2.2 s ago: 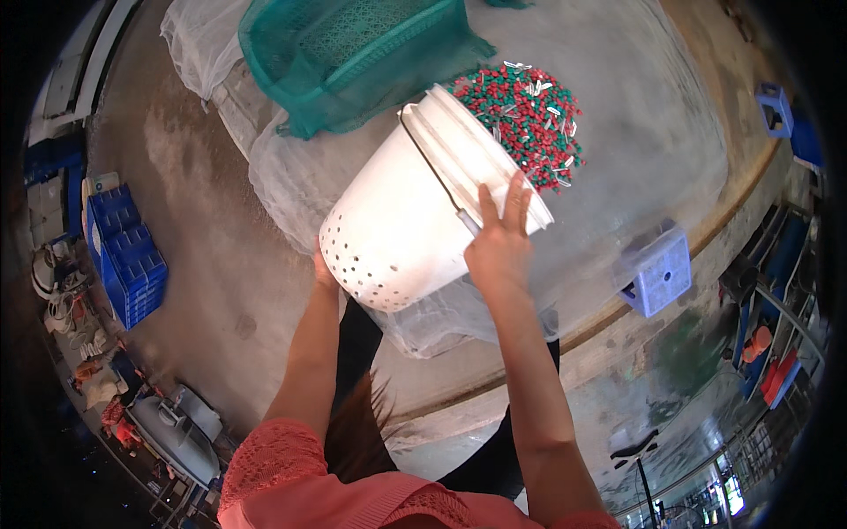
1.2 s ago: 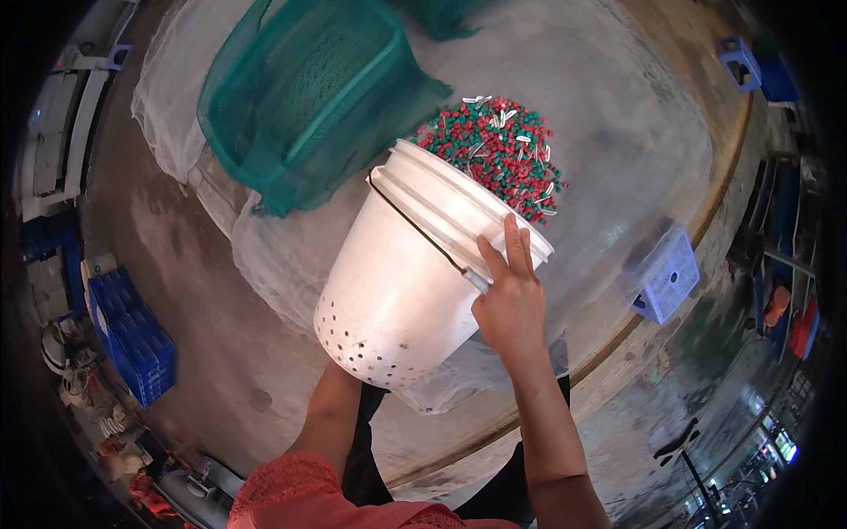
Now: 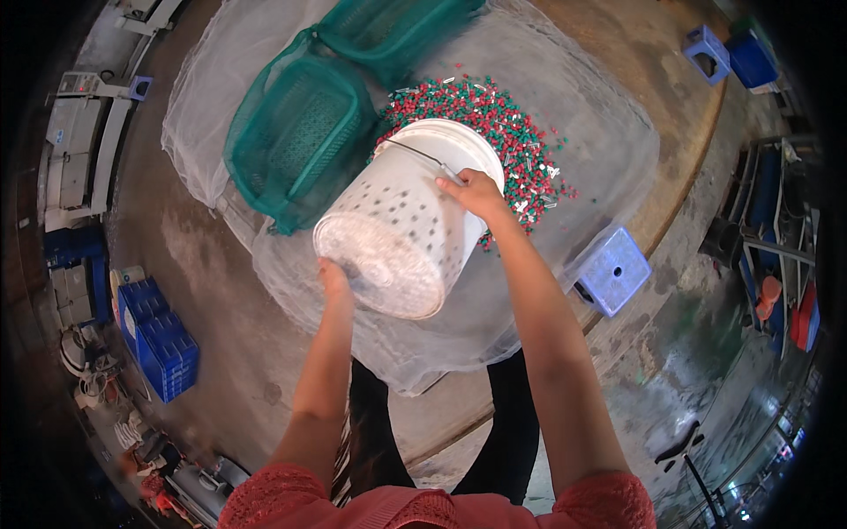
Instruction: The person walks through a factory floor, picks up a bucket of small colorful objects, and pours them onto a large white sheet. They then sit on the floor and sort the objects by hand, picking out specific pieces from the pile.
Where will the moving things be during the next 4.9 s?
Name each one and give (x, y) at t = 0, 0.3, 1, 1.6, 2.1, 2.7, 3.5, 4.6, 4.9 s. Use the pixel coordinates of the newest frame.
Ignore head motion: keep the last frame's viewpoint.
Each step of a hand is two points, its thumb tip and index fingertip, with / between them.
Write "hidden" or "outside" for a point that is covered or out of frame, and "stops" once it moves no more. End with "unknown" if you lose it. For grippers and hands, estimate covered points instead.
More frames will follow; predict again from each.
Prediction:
white plastic bucket with wire handle: (408, 218) (404, 238) (357, 306) (354, 319) (312, 334) (233, 447) outside outside outside
batch of small red, green and white pieces: (487, 139) (476, 130) (472, 154) stops
left hand: (321, 256)/(335, 255) (327, 244)/(325, 241) (299, 324)/(293, 315) (306, 340)/(295, 335) (249, 357)/(266, 343) (229, 405)/(236, 392) outside/(252, 509) outside outside
right hand: (442, 179)/(463, 174) (464, 184)/(488, 187) (412, 283)/(432, 277) (398, 302)/(417, 298) (315, 339)/(339, 339) (207, 453)/(232, 453) outside (243, 464)/(240, 449) (237, 494)/(243, 489)

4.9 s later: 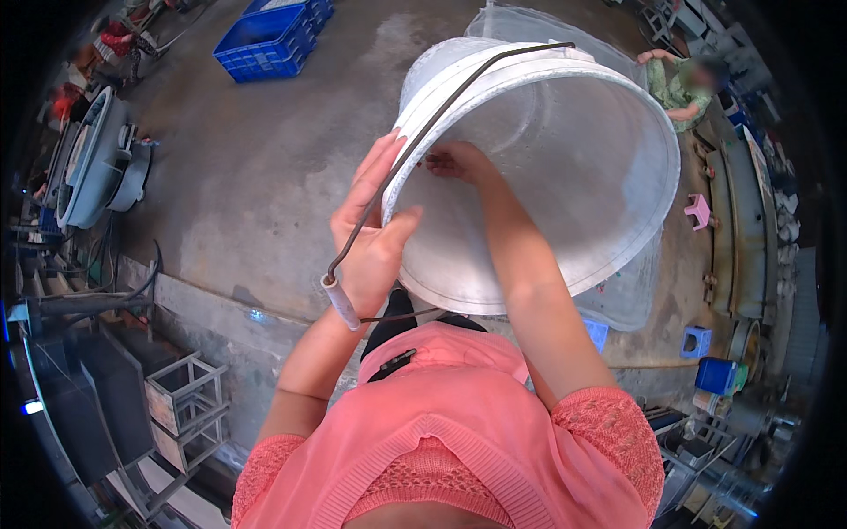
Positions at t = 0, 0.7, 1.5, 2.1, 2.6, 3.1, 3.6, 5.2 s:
white plastic bucket with wire handle: (529, 176) (438, 201) (250, 195) (199, 151) (147, 135) (145, 70) (146, 35) (198, 1)
left hand: (411, 214)/(400, 147) (353, 229)/(334, 189) (209, 228)/(191, 219) (174, 182)/(163, 182) (134, 157)/(122, 168) (132, 86)/(126, 92) (135, 47)/(129, 53) (151, 57)/(152, 61)
right hand: (434, 147)/(430, 152) (446, 202)/(441, 204) (486, 284)/(486, 285) (418, 160)/(418, 165) (282, 32)/(282, 34) (277, 61)/(281, 59) (178, 13)/(178, 14) outside

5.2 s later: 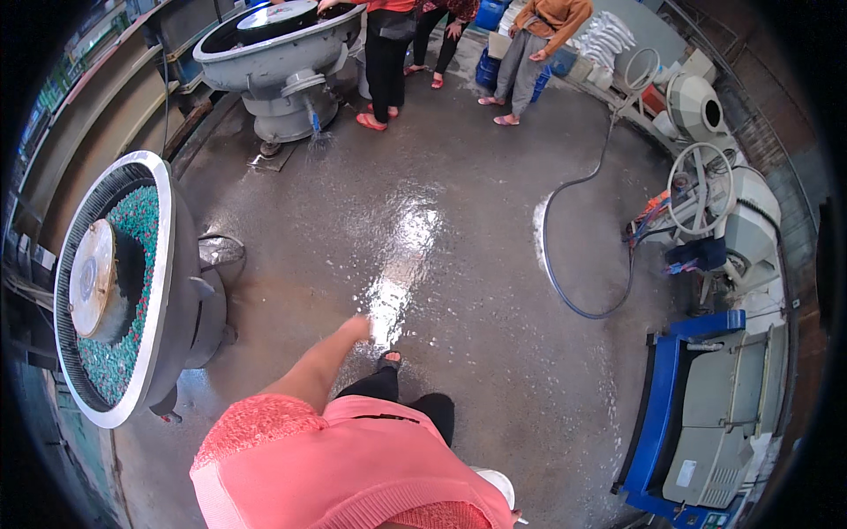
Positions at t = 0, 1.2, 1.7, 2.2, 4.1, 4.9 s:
white plastic bucket with wire handle: (494, 489) (591, 337) (616, 311) (630, 249) (585, 103) (587, 62)
left hand: (386, 337)/(383, 333) (463, 261)/(456, 266) (561, 153)/(558, 155) (548, 157)/(542, 159) (572, 130)/(570, 135) (559, 115)/(557, 119)
right hand: (526, 504)/(520, 502) (619, 350)/(614, 352) (636, 327)/(630, 331) (643, 260)/(637, 263) (599, 100)/(599, 102) (597, 45)/(597, 46)

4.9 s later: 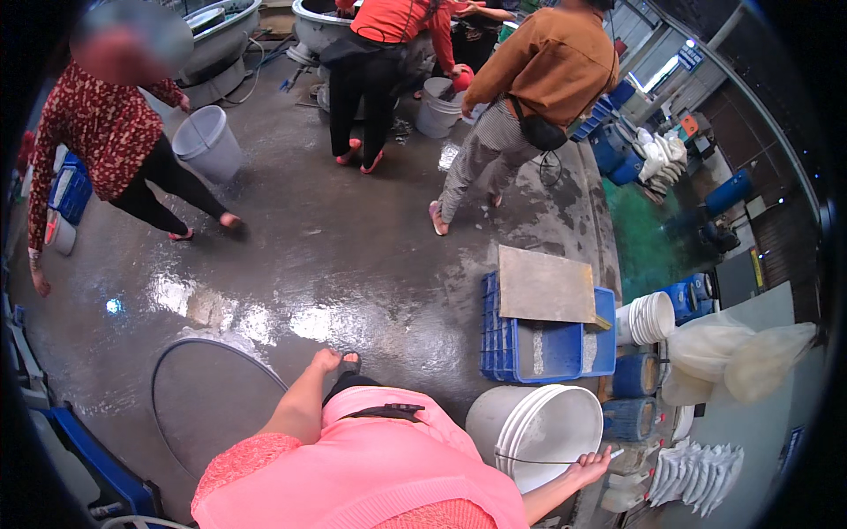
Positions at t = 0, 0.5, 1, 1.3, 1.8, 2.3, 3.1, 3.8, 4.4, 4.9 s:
white plastic bucket with wire handle: (536, 434) (547, 427) (529, 429) (512, 430) (510, 416) (518, 413) (513, 431) (542, 416) (572, 328) (538, 177)
left hand: (340, 356)/(337, 356) (315, 345)/(317, 346) (326, 354)/(329, 354) (310, 353)/(313, 353) (307, 374)/(311, 373) (316, 363)/(315, 363) (323, 359)/(320, 358) (337, 365)/(332, 364) (374, 345)/(372, 346) (412, 187)/(410, 190)
right hand: (612, 451)/(607, 450) (619, 450)/(620, 441) (604, 448)/(605, 440) (584, 439)/(583, 433) (583, 423)/(580, 418) (586, 424)/(585, 417) (587, 433)/(580, 439) (606, 425)/(603, 421) (626, 324)/(621, 322) (574, 154)/(569, 157)

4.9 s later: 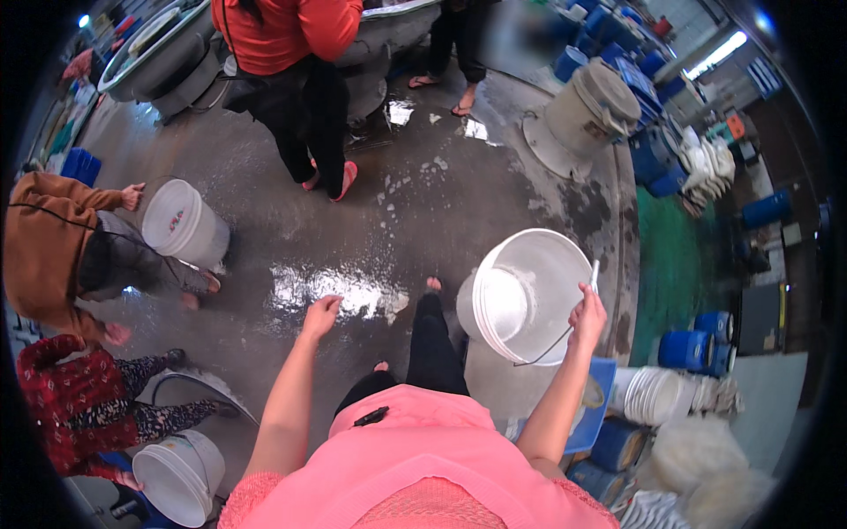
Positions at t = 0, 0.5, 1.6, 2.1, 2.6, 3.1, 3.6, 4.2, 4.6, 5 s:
white plastic bucket with wire handle: (525, 296) (459, 149) (394, 88) hidden hidden hidden hidden hidden hidden hidden
left hand: (338, 303)/(339, 301) (353, 311)/(350, 317) (245, 250)/(248, 254) (189, 228)/(193, 232) (150, 269)/(152, 276) (112, 186)/(118, 193) (115, 168)/(120, 169) (90, 171)/(93, 174) (100, 172)/(103, 174) (63, 157)/(66, 157)
right hand: (588, 287)/(580, 285) (469, 153)/(471, 152) (317, 172)/(316, 176) (187, 158)/(187, 165) (190, 128)/(193, 134) (182, 126)/(187, 129) (176, 121)/(180, 122) (136, 99)/(139, 100) (95, 120)/(96, 122) (102, 103)/(103, 106)

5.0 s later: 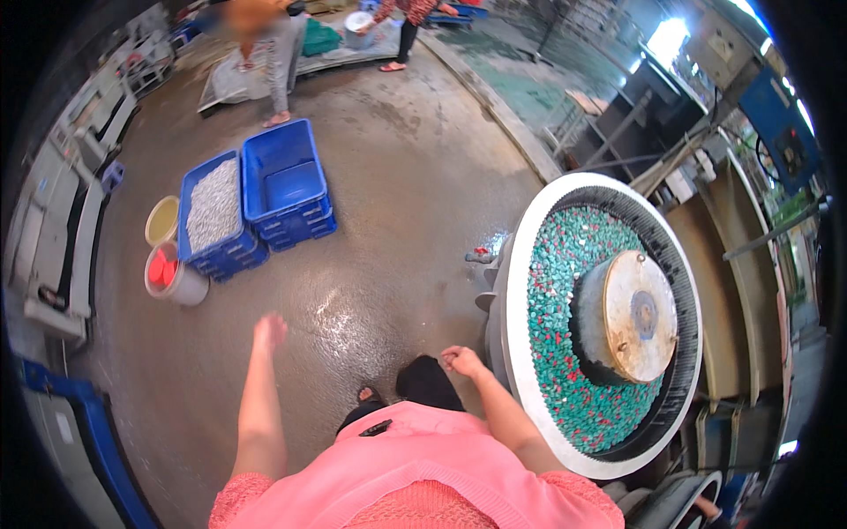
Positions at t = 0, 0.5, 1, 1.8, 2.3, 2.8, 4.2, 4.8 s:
left hand: (282, 316)/(290, 317) (382, 192)/(394, 198) (405, 119)/(412, 125) (422, 111)/(419, 117) (440, 71)/(440, 73) (460, 57)/(458, 60) (467, 35)/(466, 38) (464, 52)/(464, 54)
right hand: (453, 361)/(449, 359) (450, 202)/(447, 202) (465, 151)/(464, 151) (512, 99)/(511, 104) (514, 90)/(512, 91) (519, 90)/(519, 92) (486, 26)/(484, 28) (472, 38)/(471, 39)

